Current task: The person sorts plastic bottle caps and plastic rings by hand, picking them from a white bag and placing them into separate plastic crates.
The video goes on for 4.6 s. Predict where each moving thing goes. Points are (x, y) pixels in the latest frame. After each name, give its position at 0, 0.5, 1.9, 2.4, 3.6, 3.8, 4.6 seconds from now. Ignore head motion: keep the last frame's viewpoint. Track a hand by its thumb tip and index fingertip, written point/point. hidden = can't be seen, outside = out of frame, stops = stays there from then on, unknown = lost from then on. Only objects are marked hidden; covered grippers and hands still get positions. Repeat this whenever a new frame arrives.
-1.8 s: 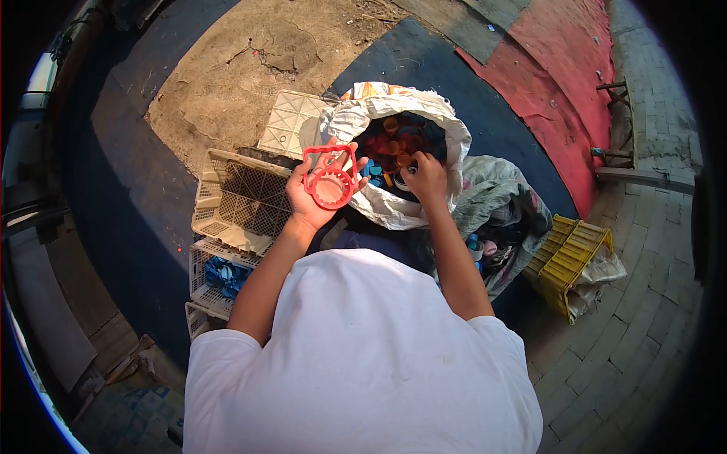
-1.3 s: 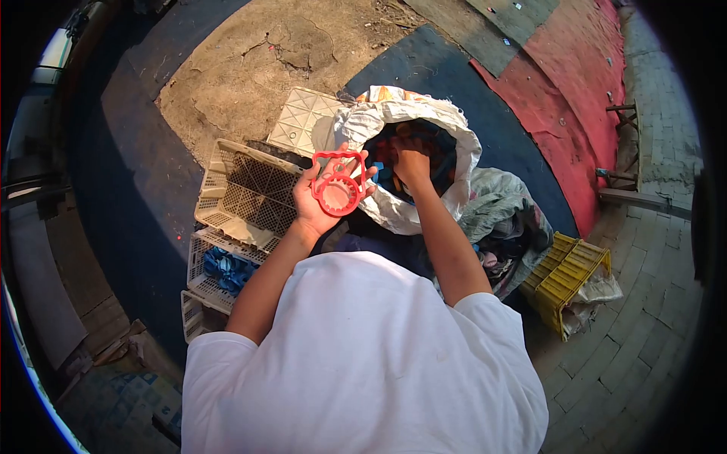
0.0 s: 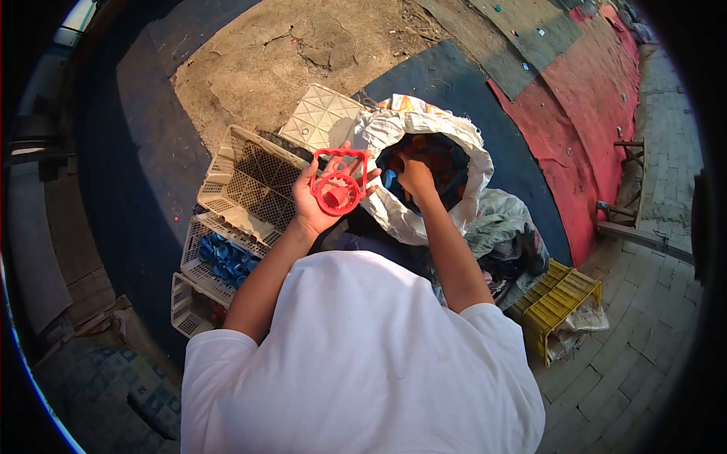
red plastic handle ring with red caps: (337, 187) (335, 189) (352, 179) (353, 180) (348, 180) (349, 177) (343, 169)
left hand: (313, 156)/(350, 142) (307, 159)/(343, 144) (331, 150)/(367, 142) (327, 148)/(364, 140) (319, 148)/(354, 137) (316, 145)/(353, 134) (316, 145)/(351, 131)
right hand: (398, 172)/(398, 159) (392, 167)/(395, 156) (374, 184)/(370, 170) (361, 171)/(359, 162) (433, 173)/(437, 168) (434, 170)/(436, 168) (369, 185)/(372, 172)

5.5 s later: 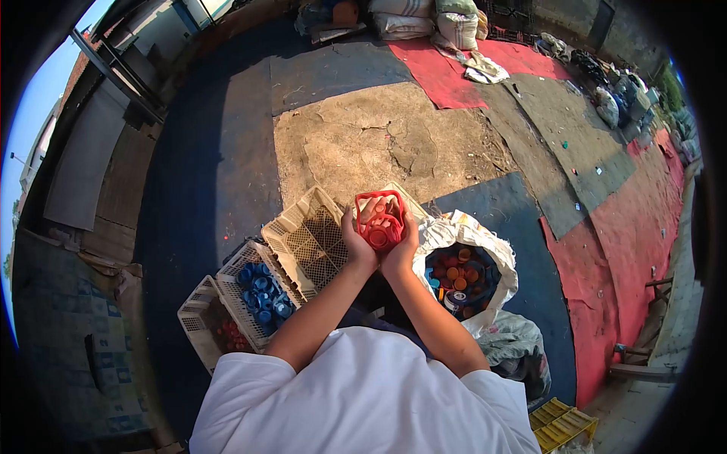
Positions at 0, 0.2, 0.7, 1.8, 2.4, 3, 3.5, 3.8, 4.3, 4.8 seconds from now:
red plastic handle ring with red caps: (379, 226) (361, 227) (329, 260) (332, 246) stops
handful of orange bottle caps: hidden hidden hidden hidden hidden hidden hidden hidden (462, 281) (437, 285)
left hand: (345, 207)/(376, 197) (322, 219)/(348, 207) (285, 256)/(302, 243) (297, 252)/(314, 255) (324, 262)/(331, 264) (373, 253)/(388, 254) (425, 274)/(439, 275) (423, 276)/(433, 277) (414, 265)/(430, 270) (439, 262)/(452, 267)
right hand: (410, 215)/(398, 199) (384, 217)/(373, 204) (333, 245)/(322, 243) (326, 246)/(329, 249) (333, 266)/(333, 266) (407, 306)/(407, 298) (478, 325)/(478, 319) (467, 284)/(469, 279) (465, 283)/(465, 272) (447, 281)/(453, 274)

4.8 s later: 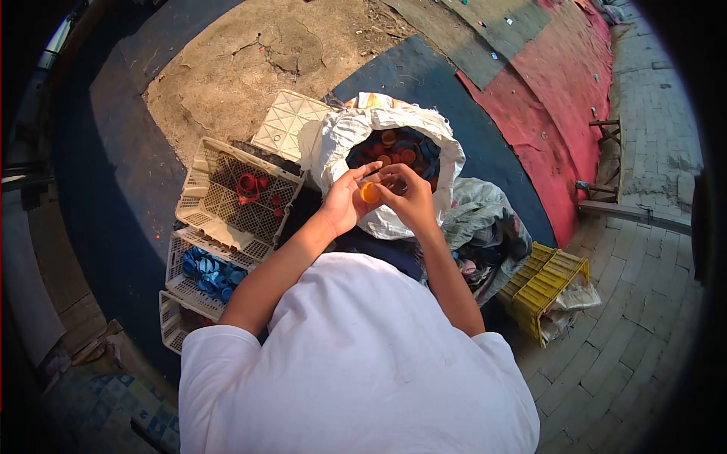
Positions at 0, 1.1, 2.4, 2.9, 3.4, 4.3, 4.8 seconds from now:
handful of orange bottle caps: (370, 193) (330, 192) (356, 184) (349, 182) (345, 183) (340, 181) (346, 179)
left hand: (362, 165)/(380, 164) (320, 169)/(336, 165) (343, 163)/(364, 162) (339, 165)/(357, 163) (332, 164)/(353, 162) (327, 164)/(348, 161) (334, 162)/(354, 159)
right hand: (380, 184)/(385, 173) (399, 160)/(402, 157) (351, 200)/(357, 186) (352, 202)/(354, 193) (418, 179)/(423, 170) (401, 170)/(399, 160) (394, 159)/(397, 157)

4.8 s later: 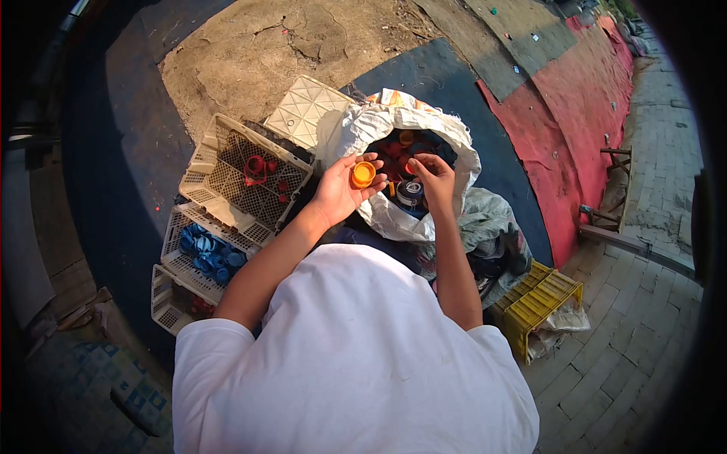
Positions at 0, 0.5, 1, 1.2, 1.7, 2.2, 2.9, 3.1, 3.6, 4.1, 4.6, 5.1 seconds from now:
handful of orange bottle caps: (362, 175) (369, 175) (364, 175) (363, 175) (364, 181) (365, 179) (366, 175) (374, 177) (360, 176) (368, 164) (332, 175) (304, 239)
left hand: (353, 156)/(373, 156) (361, 151)/(382, 148) (358, 151)/(376, 149) (360, 152)/(376, 150) (360, 153)/(375, 148) (363, 153)/(376, 149) (362, 151)/(378, 148) (369, 151)/(388, 150) (362, 147)/(383, 145) (359, 142)/(381, 135) (301, 171)/(318, 161) (253, 274)/(260, 253)
right hand: (413, 160)/(415, 158) (376, 175)/(377, 162) (428, 157)/(428, 153) (423, 163)/(428, 154) (401, 169)/(402, 154) (402, 170)/(402, 161) (433, 160)/(426, 154) (422, 167)/(418, 155) (368, 179)/(367, 161) (403, 152)/(397, 130) (364, 165)/(342, 147) (297, 245)/(280, 235)

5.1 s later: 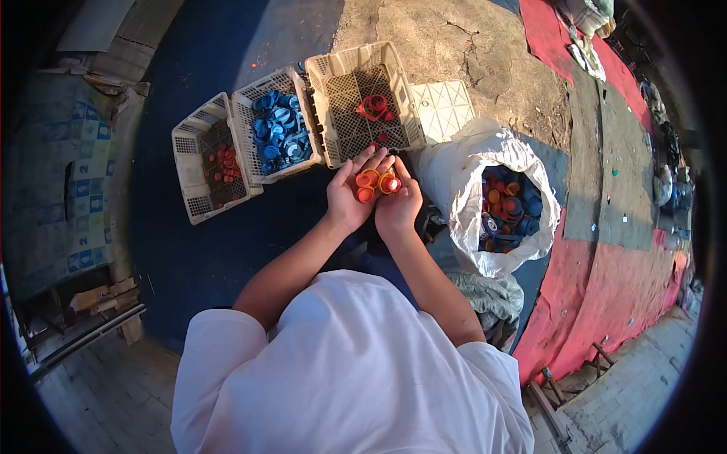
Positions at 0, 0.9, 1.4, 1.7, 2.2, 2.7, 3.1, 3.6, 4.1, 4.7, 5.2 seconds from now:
handful of orange bottle caps: (376, 185) (250, 200) (227, 177) (228, 170) (230, 157) (230, 157) (230, 157) (230, 157) (230, 157) hidden hidden
left hand: (348, 159)/(372, 150) (182, 215)/(187, 202) (166, 181)/(174, 168) (172, 172)/(182, 162) (175, 169)/(193, 164) (171, 165)/(182, 159) (175, 162)/(182, 156) (225, 161)/(234, 161) (327, 192)/(339, 201) (441, 178)/(449, 196) (479, 193)/(485, 211)
right hand: (406, 174)/(393, 156) (207, 198)/(207, 191) (191, 160)/(190, 159) (194, 155)/(193, 157) (196, 156)/(209, 159) (199, 151)/(198, 155) (222, 165)/(219, 163) (295, 212)/(290, 204) (377, 274)/(376, 261) (417, 272)/(418, 267) (465, 270)/(470, 269)

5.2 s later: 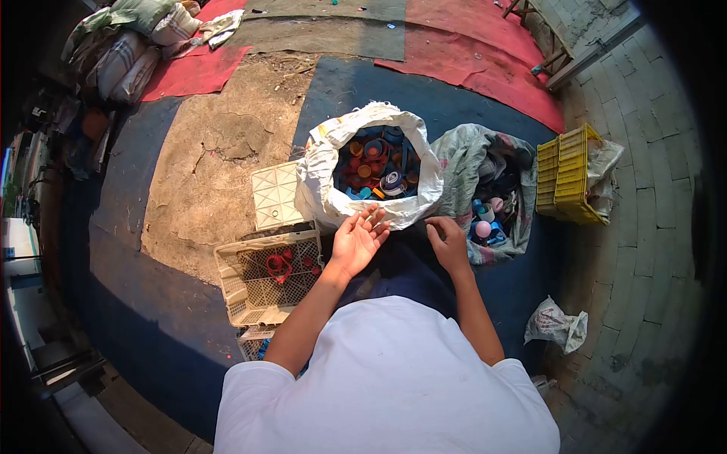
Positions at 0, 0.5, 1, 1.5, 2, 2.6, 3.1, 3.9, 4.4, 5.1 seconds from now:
blue plastic rings: hidden hidden hidden hidden (401, 180) (388, 177) (402, 177) (405, 180) (401, 174) (396, 161)
left hand: (357, 213)/(375, 206) (362, 196)/(376, 187) (358, 203)/(373, 194) (353, 198)/(371, 192) (348, 203)/(364, 197) (350, 200)/(364, 195) (349, 184)/(364, 178) (348, 181)/(363, 176) (353, 176)/(368, 172) (380, 157)/(384, 153)
right hand: (431, 227)/(430, 220) (361, 132)/(369, 119) (361, 122)/(366, 117) (347, 158)/(344, 140) (351, 193)/(355, 167) (387, 186)/(384, 163) (398, 178)/(400, 161) (401, 180)/(406, 171) (408, 162)/(403, 160) (397, 155)/(392, 144)

